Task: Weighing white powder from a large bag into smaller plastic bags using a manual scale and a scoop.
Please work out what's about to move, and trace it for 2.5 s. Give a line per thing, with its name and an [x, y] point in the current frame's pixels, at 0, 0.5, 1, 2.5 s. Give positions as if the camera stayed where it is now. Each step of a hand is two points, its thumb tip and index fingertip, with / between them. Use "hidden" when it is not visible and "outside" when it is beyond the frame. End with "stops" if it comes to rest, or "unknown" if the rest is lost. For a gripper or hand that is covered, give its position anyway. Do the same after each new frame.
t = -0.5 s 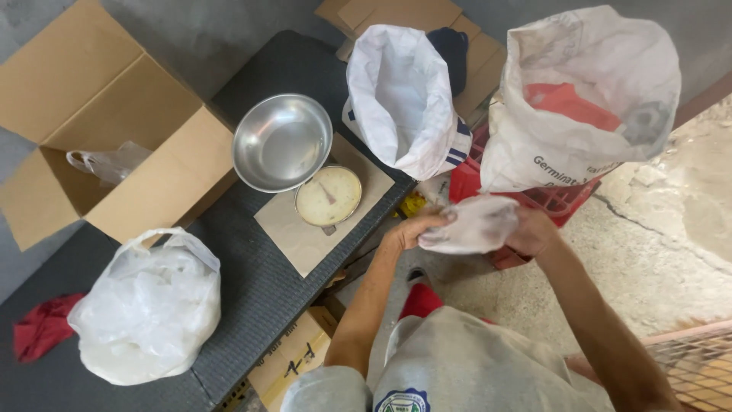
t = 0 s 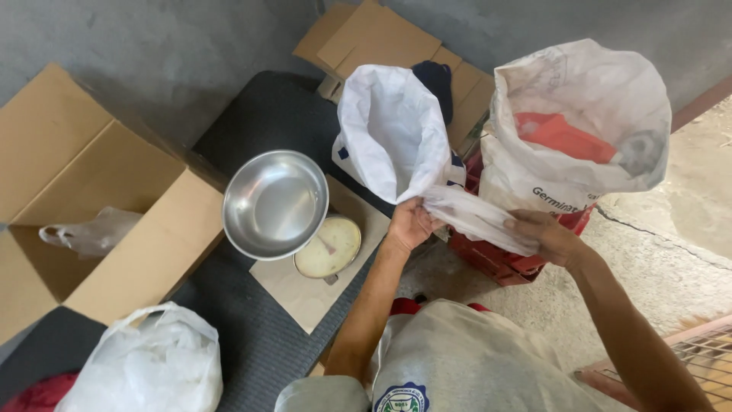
small translucent plastic bag: [478, 219] [479, 188] [474, 144] [479, 105]
red plastic scoop: [563, 136] [563, 136] [563, 136] [579, 144]
left hand: [423, 198]/[439, 194] [451, 196]/[459, 189] [413, 134]/[426, 131] [501, 131]/[497, 124]
right hand: [508, 223]/[503, 220] [524, 155]/[508, 154] [536, 130]/[526, 119] [591, 146]/[604, 145]

